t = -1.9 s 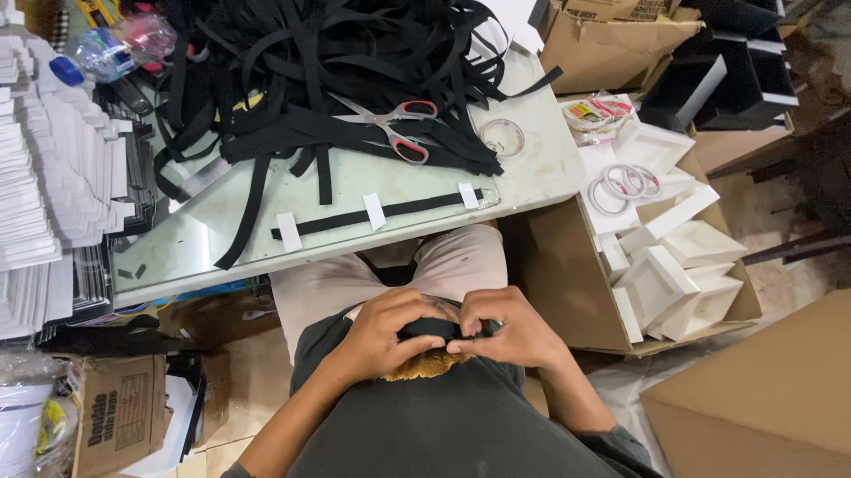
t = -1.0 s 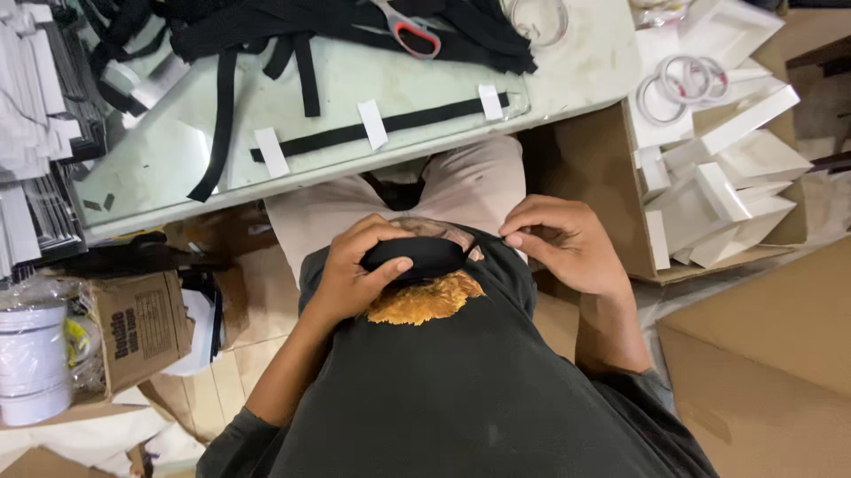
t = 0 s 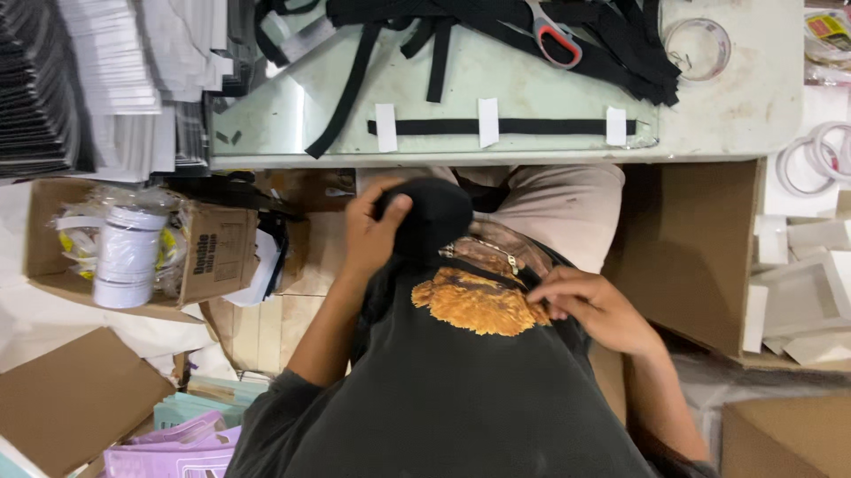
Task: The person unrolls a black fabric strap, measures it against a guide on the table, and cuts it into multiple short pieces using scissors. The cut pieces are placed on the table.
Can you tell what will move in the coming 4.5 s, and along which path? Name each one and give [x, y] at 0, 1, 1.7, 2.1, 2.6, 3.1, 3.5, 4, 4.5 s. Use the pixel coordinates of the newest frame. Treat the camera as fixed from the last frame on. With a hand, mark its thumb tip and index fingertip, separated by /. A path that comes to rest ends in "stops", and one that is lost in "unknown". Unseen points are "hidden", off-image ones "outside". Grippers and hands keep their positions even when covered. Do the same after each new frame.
left hand: [404, 194]/[408, 184] outside/[558, 473] [533, 457]/[521, 440] [534, 237]/[495, 246] [526, 242]/[528, 223] [525, 241]/[518, 186] [516, 229]/[509, 191] [518, 228]/[525, 222] [518, 238]/[521, 229]
right hand: [551, 295]/[522, 298] [538, 275]/[533, 267] [536, 273]/[531, 265] [540, 258]/[538, 247] [556, 232]/[540, 215] [524, 249]/[519, 227] [530, 245]/[530, 232] [528, 239]/[537, 228] [528, 238]/[527, 232]

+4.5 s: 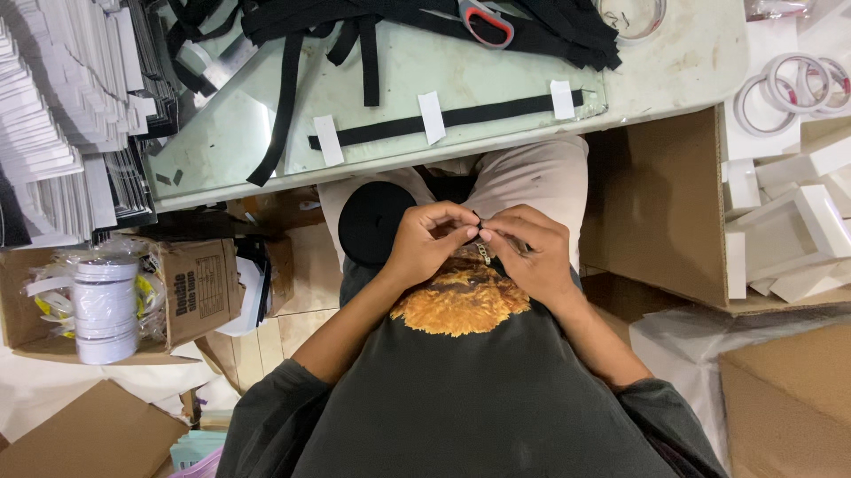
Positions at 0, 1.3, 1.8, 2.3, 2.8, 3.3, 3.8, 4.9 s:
left hand: [476, 227]/[478, 218] [463, 227]/[463, 215] [462, 228]/[464, 216] [519, 214]/[518, 200] [517, 197]/[513, 198] [519, 200]/[514, 199] [518, 200]/[512, 201] [483, 200]/[485, 192]
right hand: [484, 227]/[480, 222] [554, 209]/[553, 205] [553, 209]/[545, 204] [533, 211]/[535, 205] [529, 211]/[531, 207] [535, 203]/[533, 203] [530, 202]/[530, 200] [548, 203]/[567, 181]

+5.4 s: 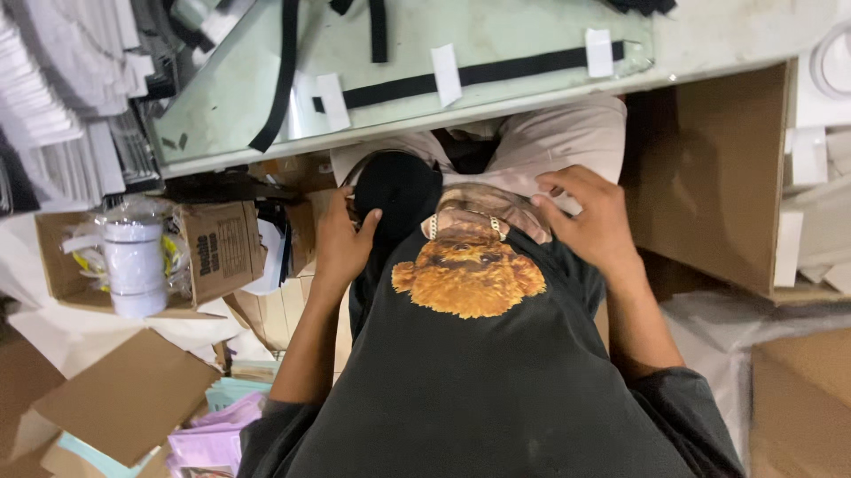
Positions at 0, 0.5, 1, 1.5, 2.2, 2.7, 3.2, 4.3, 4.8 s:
roll of black fabric strap: [396, 193] [424, 203] [422, 112] [431, 88] [422, 143] [466, 38] [395, 85] [427, 59] [453, 65]
left hand: [375, 207]/[348, 189] [400, 217]/[393, 187] [399, 188]/[414, 185] [379, 188]/[393, 177] [283, 327]/[289, 323] [265, 330]/[274, 325] [296, 274]/[294, 269] [338, 196]/[332, 173] [282, 347]/[288, 329]
right hand: [535, 197]/[535, 183] [439, 209]/[438, 158] [406, 86]/[419, 29] [392, 153]/[416, 98] [406, 227]/[388, 167] [444, 71]/[448, 55] [401, 84]/[405, 82] [413, 89]/[419, 75] [413, 84]/[421, 85]

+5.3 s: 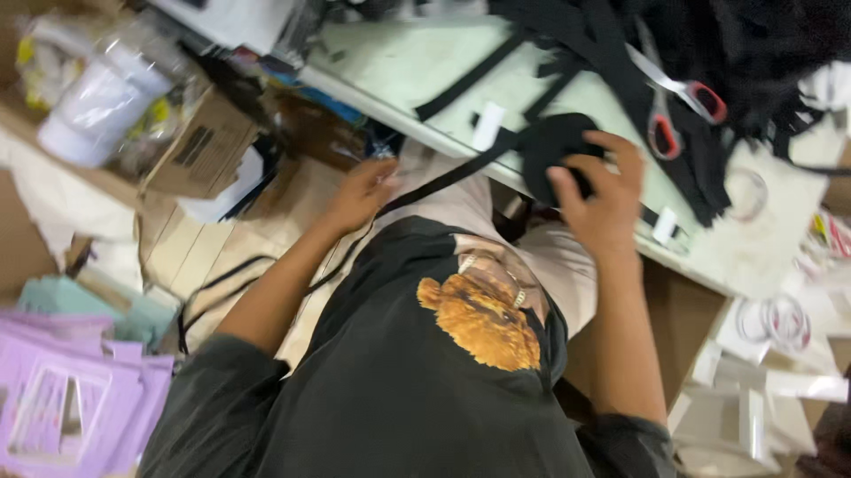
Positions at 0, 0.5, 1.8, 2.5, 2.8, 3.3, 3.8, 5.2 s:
roll of black fabric strap: [561, 158] [576, 149] [597, 164] [558, 149] [586, 167] [564, 160] [560, 156] [566, 164]
left hand: [393, 182]/[386, 164] [271, 275]/[261, 275] [309, 249]/[299, 252] [258, 295]/[251, 288] [310, 259]/[296, 265] [381, 233]/[381, 231] [362, 200]/[360, 228] [350, 240]/[357, 235]
right hand: [560, 163]/[574, 165] [602, 166]/[619, 167] [580, 177]/[598, 168] [585, 183]/[603, 177] [565, 184]/[583, 167] [556, 172]/[570, 167] [551, 172]/[567, 159] [561, 175]/[575, 163]

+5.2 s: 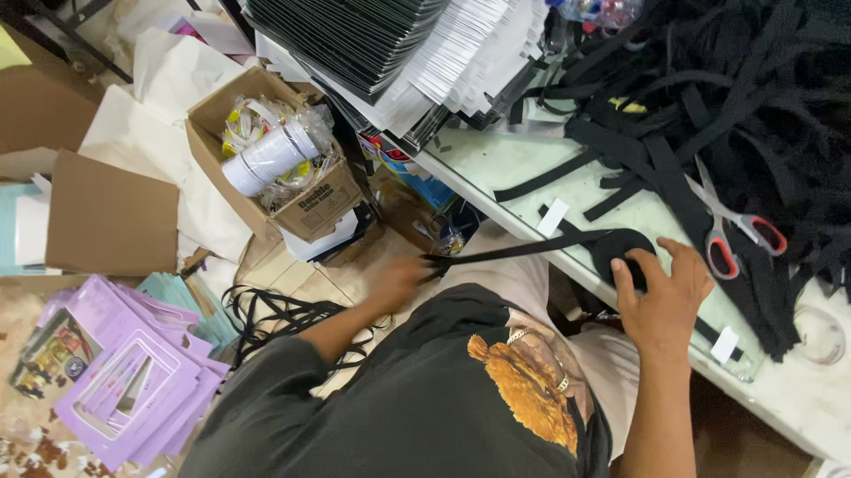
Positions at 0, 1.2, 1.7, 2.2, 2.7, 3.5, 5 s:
roll of black fabric strap: [624, 258] [633, 254] [624, 258] [617, 257] [633, 259] [652, 259] [632, 259]
left hand: [417, 289]/[424, 286] [353, 306]/[341, 302] [507, 280]/[503, 273] [311, 329]/[307, 318] [541, 293]/[529, 284] [400, 284]/[398, 273] [504, 284]/[492, 288]
right hand: [617, 262]/[631, 255] [636, 263]/[655, 267] [611, 271]/[640, 258] [609, 268]/[644, 263] [614, 250]/[641, 263] [637, 253]/[657, 265] [629, 255]/[645, 271]

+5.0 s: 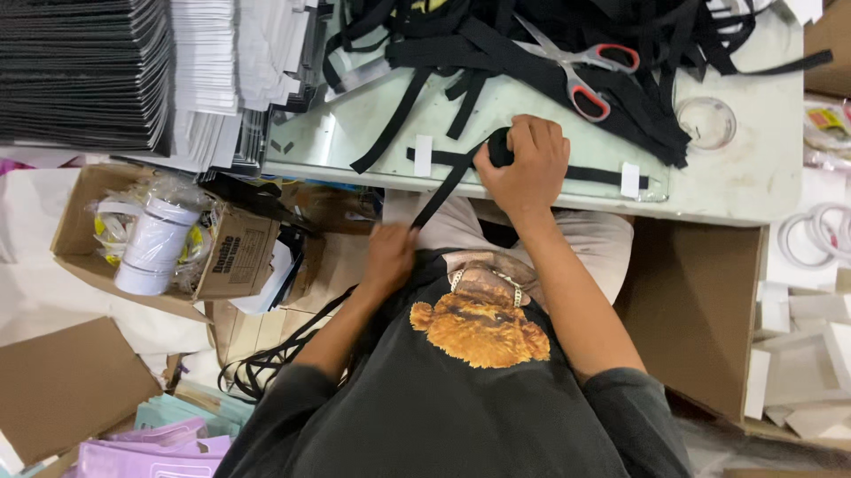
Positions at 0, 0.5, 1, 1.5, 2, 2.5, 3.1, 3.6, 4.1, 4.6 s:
left hand: [414, 235]/[409, 244] [301, 357]/[293, 363] [440, 230]/[429, 242] [294, 384]/[292, 391] [454, 214]/[450, 219] [305, 383]/[301, 380] [459, 234]/[447, 203] [299, 372]/[295, 371] [366, 258]/[362, 261] [408, 258]/[415, 265]
right hand: [491, 147]/[508, 155] [495, 143]/[510, 148] [494, 149]/[510, 153] [501, 143]/[513, 153] stops

